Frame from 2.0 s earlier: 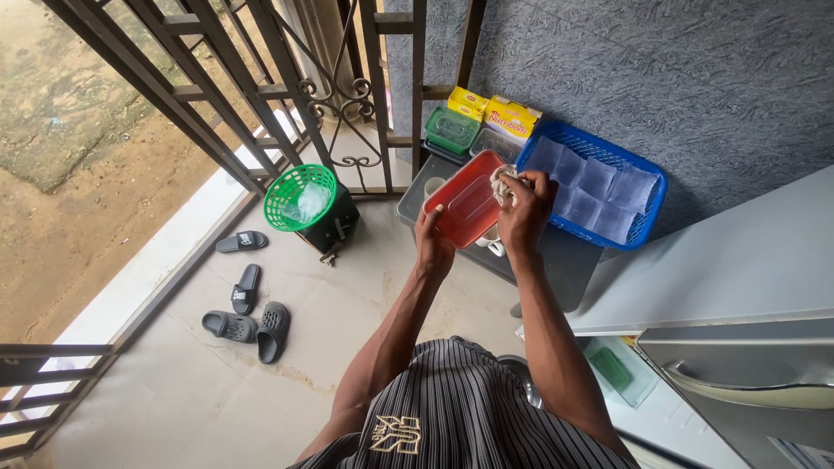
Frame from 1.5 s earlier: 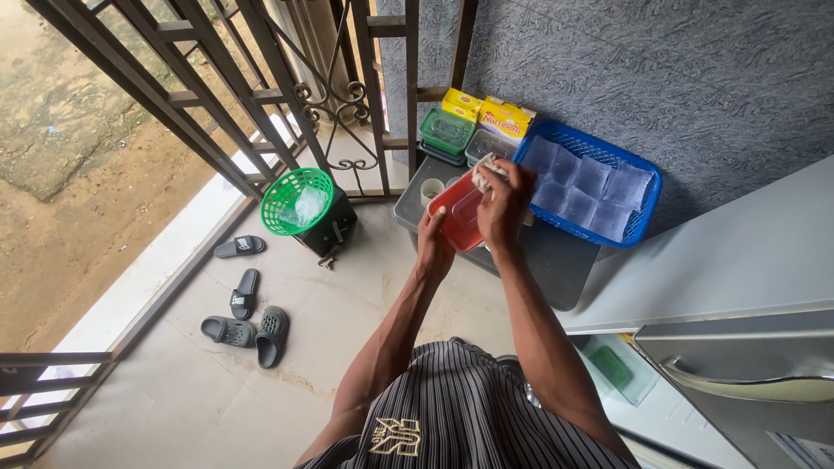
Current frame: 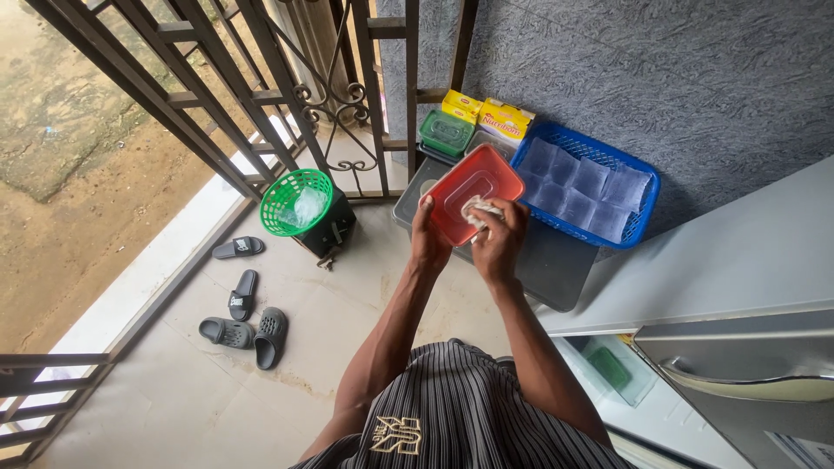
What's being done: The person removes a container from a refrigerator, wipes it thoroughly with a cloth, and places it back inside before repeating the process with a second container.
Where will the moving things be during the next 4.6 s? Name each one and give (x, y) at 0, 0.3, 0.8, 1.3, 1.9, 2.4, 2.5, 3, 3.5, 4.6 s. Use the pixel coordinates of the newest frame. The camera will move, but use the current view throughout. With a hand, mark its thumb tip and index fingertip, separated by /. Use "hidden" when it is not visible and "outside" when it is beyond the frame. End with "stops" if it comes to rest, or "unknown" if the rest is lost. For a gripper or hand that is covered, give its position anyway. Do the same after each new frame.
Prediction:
orange plastic food container: (472, 194) (470, 199) (472, 200) (471, 196) (489, 199) (476, 208) (481, 204) (469, 201) (469, 196) (472, 202)
off-white wiping cloth: (480, 214) (506, 187) (494, 174) (479, 211) (450, 202) (479, 178) (460, 191) (502, 179) (463, 220) (500, 195)
left hand: (428, 199)/(442, 185) (434, 204)/(445, 185) (444, 207)/(452, 189) (432, 202)/(444, 187) (437, 206)/(452, 196) (455, 214)/(448, 190) (454, 214)/(446, 189) (448, 213)/(444, 192) stops
right hand: (480, 226)/(470, 212) (509, 202)/(502, 183) (494, 188)/(486, 168) (484, 219)/(482, 204) (449, 215)/(448, 197) (481, 189)/(485, 169) (469, 198)/(468, 179) (510, 192)/(502, 170) (474, 232)/(467, 216) (506, 207)/(497, 195)

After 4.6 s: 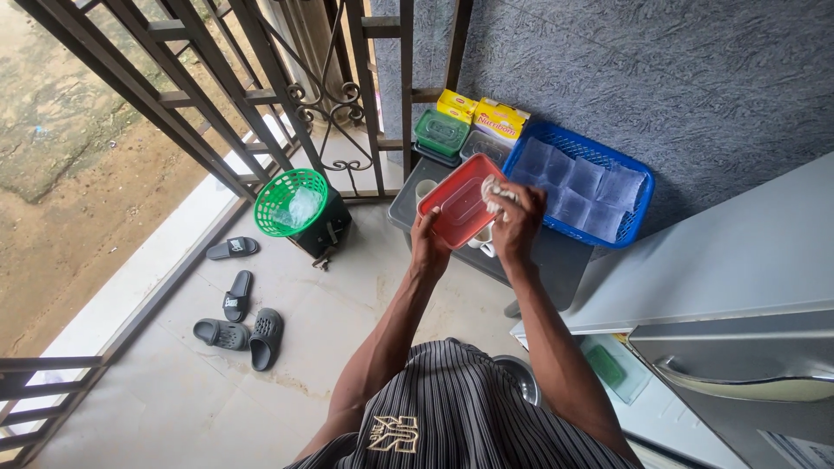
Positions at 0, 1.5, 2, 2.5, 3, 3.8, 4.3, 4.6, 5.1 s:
orange plastic food container: (465, 202) (470, 195) (494, 199) (486, 214) (472, 205) (478, 199) (487, 195) (475, 197) (481, 193)
off-white wiping cloth: (494, 194) (457, 222) (527, 226) (540, 230) (559, 190) (502, 174) (452, 196) (506, 175) (469, 183)
left hand: (439, 211)/(439, 192) (437, 206)/(434, 190) (434, 207)/(437, 192) (450, 224)/(439, 185) (452, 236)/(439, 193) (475, 227)/(452, 186) (472, 218)/(450, 189) (470, 227)/(447, 189) (473, 220)/(449, 189)
right hand: (500, 205)/(490, 194) (450, 237)/(454, 217) (510, 219)/(517, 210) (525, 231)/(535, 215) (561, 197)/(576, 183) (497, 189)/(495, 182) (458, 210)/(454, 200) (499, 187)/(498, 176) (468, 201)/(465, 191)

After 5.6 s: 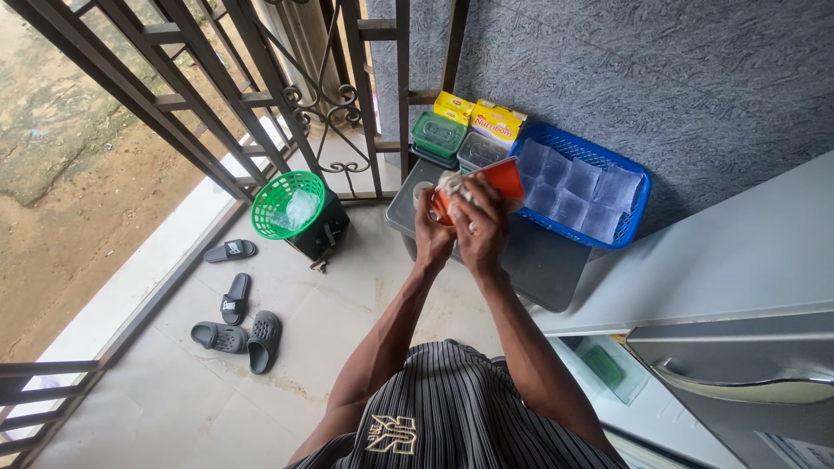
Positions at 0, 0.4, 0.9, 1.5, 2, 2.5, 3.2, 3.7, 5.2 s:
orange plastic food container: (480, 193) (472, 197) (469, 194) (469, 196) (466, 202) (465, 199) (455, 198) (453, 201) (447, 198)
off-white wiping cloth: (455, 188) (499, 168) (515, 169) (451, 190) (509, 169) (513, 174) (481, 168) (472, 174) (446, 194)
left hand: (468, 221)/(446, 191) (467, 226)/(441, 191) (456, 229)/(433, 191) (465, 224)/(439, 193) (461, 232)/(436, 197) (457, 234)/(433, 199) (465, 222)/(437, 182) (465, 222)/(437, 186) (456, 215)/(427, 186)
right hand: (463, 203)/(461, 192) (499, 181)/(498, 171) (523, 190)/(518, 175) (457, 208)/(457, 195) (512, 184)/(509, 178) (499, 186)/(509, 180) (475, 189)/(476, 177) (468, 194)/(465, 188) (455, 201)/(445, 201)

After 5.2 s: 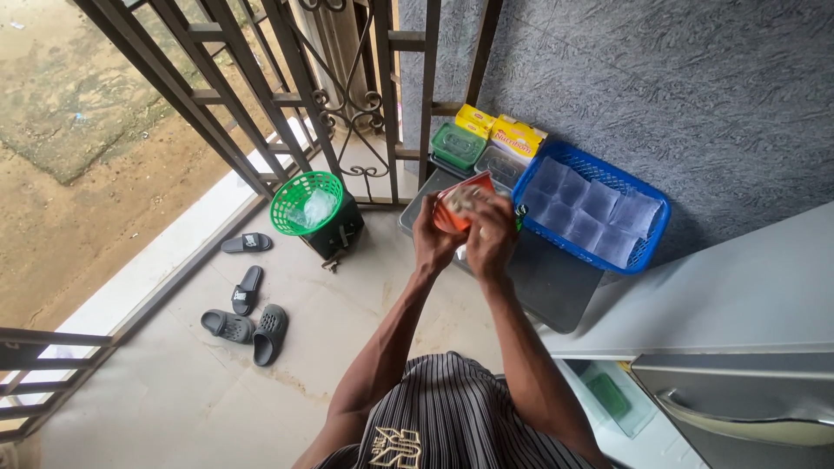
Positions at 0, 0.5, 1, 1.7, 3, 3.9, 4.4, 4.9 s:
orange plastic food container: (465, 205) (465, 203) (464, 213) (455, 209) (453, 205) (453, 193) stops
off-white wiping cloth: (465, 201) (451, 202) (479, 192) (464, 187) (460, 181) (473, 188) (470, 179) (471, 173)
left hand: (474, 223)/(446, 192) (469, 219)/(446, 192) (478, 229)/(449, 197) (469, 227)/(439, 193) (464, 220)/(437, 189) (464, 217)/(431, 181) (468, 219)/(438, 181) (461, 223)/(431, 181)
right hand: (473, 208)/(464, 208) (455, 217)/(452, 208) (478, 203)/(480, 191) (462, 201)/(460, 189) (452, 204)/(450, 192) (462, 208)/(460, 206) (464, 197)/(461, 191) (465, 185)/(463, 181)

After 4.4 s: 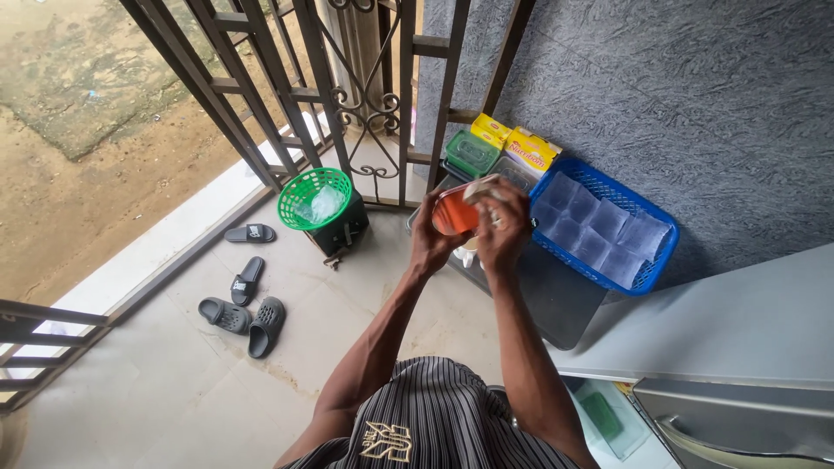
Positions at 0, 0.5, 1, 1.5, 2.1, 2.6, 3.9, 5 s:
off-white wiping cloth: (481, 191) (482, 185) (486, 187) (481, 188) (460, 215) (478, 202) (489, 202) (466, 193)
left hand: (475, 231)/(448, 191) (468, 234)/(441, 190) (452, 233)/(426, 186) (469, 231)/(442, 187) (465, 228)/(434, 185) (472, 234)/(439, 183) (470, 236)/(444, 192) (477, 230)/(453, 189)
right hand: (473, 209)/(471, 203) (475, 197)/(474, 192) (492, 202)/(488, 190) (471, 203)/(477, 188) (457, 219)/(467, 203) (494, 198)/(499, 182) (502, 205)/(510, 195) (475, 207)/(476, 191)

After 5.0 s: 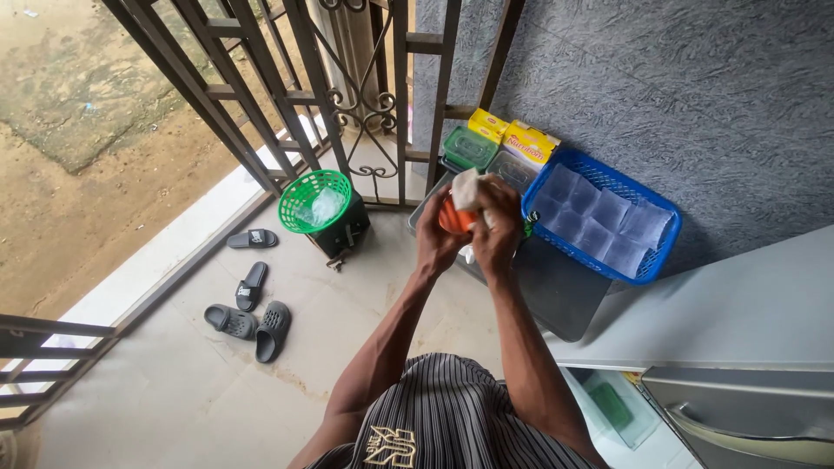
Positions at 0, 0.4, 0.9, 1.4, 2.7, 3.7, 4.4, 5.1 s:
off-white wiping cloth: (468, 190) (480, 200) (472, 196) (498, 184) (497, 179) (494, 206) (529, 197) (509, 175)
left hand: (480, 226)/(455, 186) (473, 228)/(450, 176) (475, 219)/(448, 171) (483, 222)/(454, 181) (455, 232)/(433, 187) (460, 238)/(424, 168) (468, 238)/(443, 192) (478, 229)/(448, 190)
right hand: (477, 204)/(479, 187) (477, 207)/(486, 203) (479, 204)/(472, 203) (493, 195)/(487, 180) (498, 194)/(491, 178) (469, 234)/(489, 204) (520, 193)/(535, 191) (506, 190)/(504, 181)

